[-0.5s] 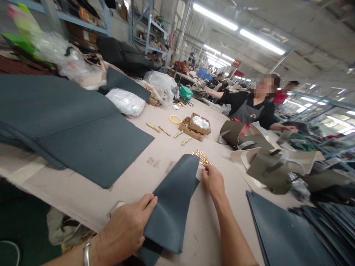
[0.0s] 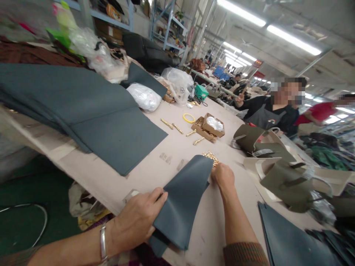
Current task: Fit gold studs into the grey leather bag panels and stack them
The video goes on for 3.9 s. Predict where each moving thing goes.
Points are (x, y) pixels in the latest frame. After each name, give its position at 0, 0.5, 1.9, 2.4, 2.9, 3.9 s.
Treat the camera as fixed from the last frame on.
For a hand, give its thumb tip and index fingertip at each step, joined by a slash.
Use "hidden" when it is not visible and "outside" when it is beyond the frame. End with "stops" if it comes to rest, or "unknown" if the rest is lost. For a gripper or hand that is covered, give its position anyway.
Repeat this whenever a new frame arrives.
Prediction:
grey leather panel: (182, 201) (177, 200) (181, 204) (239, 230) (271, 229) (271, 229)
grey leather panel: (122, 137) (122, 137) (122, 137) (122, 137) (122, 137) (129, 143)
handful of gold stud parts: hidden hidden hidden (166, 241) (177, 229) hidden
left hand: (143, 222)/(167, 194) (153, 222)/(166, 204) (152, 209)/(164, 201) (186, 252)/(183, 249) (179, 239)/(188, 236) (90, 197)/(93, 205)
right hand: (216, 168)/(217, 170) (179, 186)/(181, 186) (164, 193)/(166, 192) (262, 232)/(265, 218) (251, 251)/(248, 238) (127, 157)/(125, 161)

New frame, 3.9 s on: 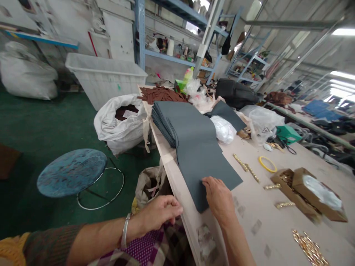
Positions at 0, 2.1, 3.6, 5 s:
grey leather panel: (209, 170) (230, 235) outside outside
gold stud: hidden hidden outside (237, 249)
left hand: (184, 208)/(180, 215) (219, 237)/(221, 241) outside (221, 265)/outside
right hand: (206, 184)/(202, 185) (228, 232)/(231, 237) outside (245, 254)/(248, 257)

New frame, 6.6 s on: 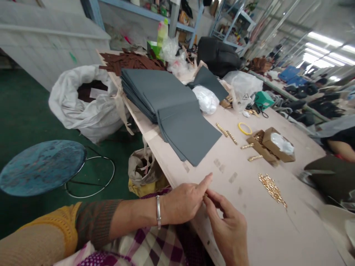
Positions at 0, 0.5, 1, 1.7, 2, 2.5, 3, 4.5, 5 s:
grey leather panel: (190, 133) (190, 133) (189, 131) (194, 182) (196, 181) (198, 182) (230, 197) hidden (245, 217)
handful of gold stud parts: (205, 194) (193, 175) hidden hidden hidden hidden hidden hidden hidden
left hand: (200, 201)/(210, 176) (192, 181)/(198, 159) (171, 177)/(171, 180) (185, 186)/(185, 186) (187, 182)/(186, 188) (190, 183)/(190, 185) (201, 201)/(217, 190) unknown
right hand: (208, 201)/(205, 191) (194, 174)/(192, 173) (194, 151)/(190, 153) (193, 180)/(192, 181) (193, 178)/(193, 180) (198, 177)/(200, 179) (223, 191)/(221, 192) (289, 202)/(289, 204) (305, 236)/(300, 234)

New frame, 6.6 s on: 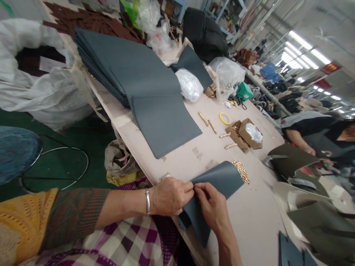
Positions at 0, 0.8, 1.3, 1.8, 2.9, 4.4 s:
grey leather panel: (313, 259) (313, 259) (313, 259) (313, 259) outside outside
grey leather panel: (210, 194) hidden hidden (212, 200) (263, 241) (281, 254)
gold stud: (194, 187) hidden hidden (199, 190) (261, 235) hidden

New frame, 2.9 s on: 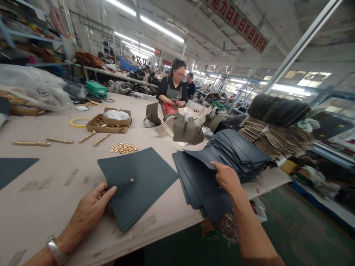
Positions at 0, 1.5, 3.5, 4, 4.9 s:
grey leather panel: (208, 174) (195, 166) hidden hidden hidden
grey leather panel: (136, 181) (152, 174) hidden hidden hidden
grey leather panel: (12, 170) (12, 170) (12, 170) outside outside
left hand: (118, 187)/(116, 190) (112, 192)/(114, 194) outside unknown
right hand: (220, 173)/(210, 165) (127, 195)/(123, 178) outside outside outside

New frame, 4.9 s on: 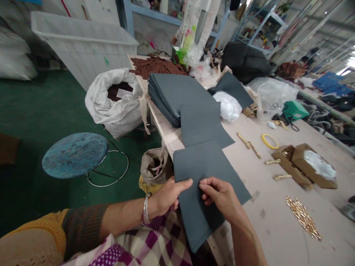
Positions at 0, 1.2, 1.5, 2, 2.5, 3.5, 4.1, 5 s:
grey leather panel: (206, 191) (262, 236) (251, 225) (254, 227) (264, 235) (258, 234) (262, 234) hidden
gold stud: hidden hidden hidden hidden (306, 238) (235, 208) (241, 211) hidden
left hand: (193, 180)/(192, 191) (215, 214)/(237, 213) (204, 209)/(232, 211) (208, 210)/(234, 211) (220, 220)/(243, 221) (227, 228)/(234, 223) (218, 210)/(235, 216) outside
right hand: (201, 185)/(201, 187) (320, 238)/(310, 231) (317, 237)/(305, 230) outside/(320, 257) (305, 239)/(296, 235) (236, 210)/(238, 213) (271, 234)/(282, 225) outside

